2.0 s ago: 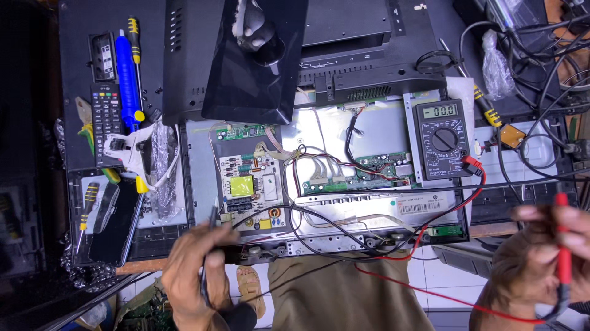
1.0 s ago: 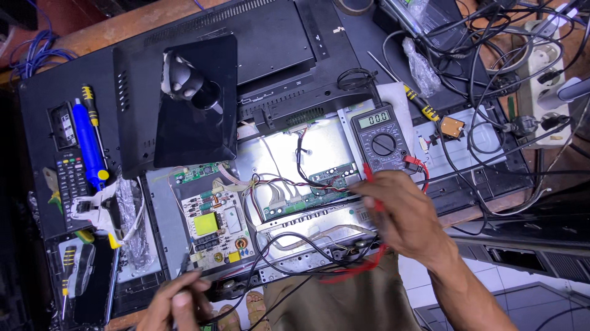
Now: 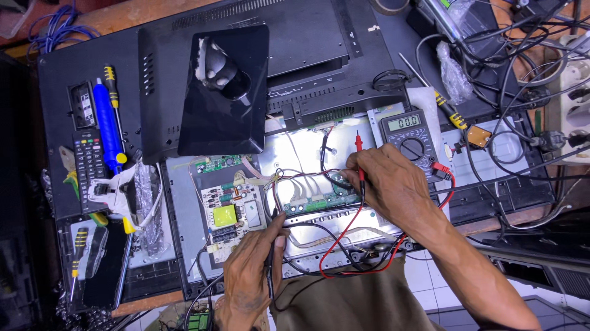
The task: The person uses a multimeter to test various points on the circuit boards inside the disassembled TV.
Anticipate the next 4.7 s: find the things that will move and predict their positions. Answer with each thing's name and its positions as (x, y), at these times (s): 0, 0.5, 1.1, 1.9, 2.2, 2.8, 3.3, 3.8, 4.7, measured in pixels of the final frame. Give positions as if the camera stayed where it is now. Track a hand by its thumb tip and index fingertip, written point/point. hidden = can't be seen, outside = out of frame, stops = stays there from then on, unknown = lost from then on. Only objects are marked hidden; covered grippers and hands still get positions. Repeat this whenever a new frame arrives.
red multimeter probe: (360, 165) (364, 207) (363, 202) (360, 203) (360, 201) (339, 212) (143, 279) (101, 262) (83, 286)
black multimeter probe: (272, 244) (286, 241) (289, 245) (284, 256) (267, 260) (271, 278) (153, 326) (106, 296) (72, 308)
black remote control: (89, 169) (89, 169) (89, 169) (89, 169) (89, 169) (89, 169) (89, 169) (89, 169) (62, 183)
left hand: (280, 244)/(283, 218) (295, 244)/(296, 216) (298, 246)/(301, 218) (293, 253)/(296, 225) (276, 257)/(277, 228) (284, 271)/(295, 251) (155, 310)/(163, 297) (102, 284)/(120, 282) (55, 304)/(107, 288)
right hand: (346, 175)/(355, 177) (348, 233)/(360, 222) (346, 233)/(358, 217) (345, 234)/(356, 216) (346, 234)/(359, 219) (347, 238)/(325, 217) (185, 306)/(126, 299) (104, 229)/(61, 219) outside/(30, 151)

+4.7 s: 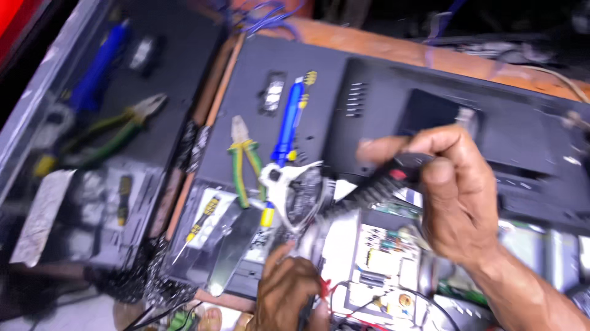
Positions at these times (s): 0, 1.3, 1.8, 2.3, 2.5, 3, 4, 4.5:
black remote control: (373, 190) outside outside outside outside outside outside (575, 319)
right hand: (439, 176)/(412, 163) outside/(501, 317) outside outside outside outside outside outside/(587, 288)

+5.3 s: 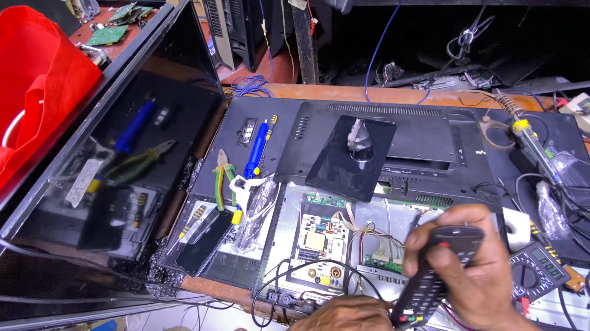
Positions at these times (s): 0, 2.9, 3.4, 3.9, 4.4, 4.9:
black remote control: (433, 278) (354, 266) (349, 266) (334, 259) (313, 223) (289, 198)
left hand: outside (337, 316)/(332, 323) unknown
right hand: (436, 262)/(443, 233) (347, 251)/(335, 241) (337, 250)/(329, 247) (339, 242)/(321, 229) (339, 231)/(337, 217) (310, 206)/(318, 186)

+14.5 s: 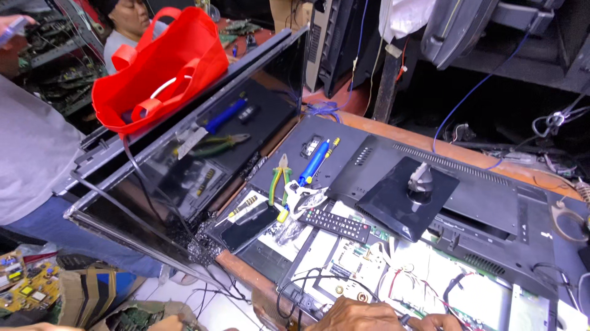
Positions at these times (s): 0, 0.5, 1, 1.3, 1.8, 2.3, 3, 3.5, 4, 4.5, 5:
red multimeter probe: hidden (449, 322) outside outside outside outside outside (467, 320) outside outside outside
black multimeter probe: hidden hidden (396, 321) outside outside (375, 309) (377, 313) (374, 311) (381, 305) (379, 314) (400, 298)

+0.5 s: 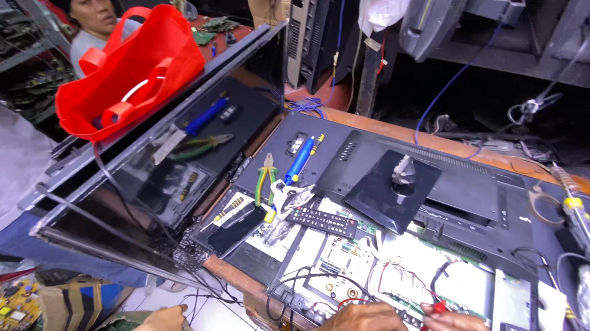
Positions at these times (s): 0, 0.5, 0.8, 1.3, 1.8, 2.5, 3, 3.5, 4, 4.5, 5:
red multimeter probe: (439, 309) outside outside outside outside outside (457, 309) outside outside outside hidden
black multimeter probe: hidden (388, 314) (379, 330) (384, 327) (368, 303) (369, 307) (367, 305) (373, 299) (371, 309) (391, 291) (415, 309)
right hand: (427, 330)/(423, 330) (526, 320)/(519, 317) outside outside outside outside (453, 315)/(472, 302) outside/(410, 307) (425, 330)/(423, 327) outside/(452, 315) outside/(427, 330)

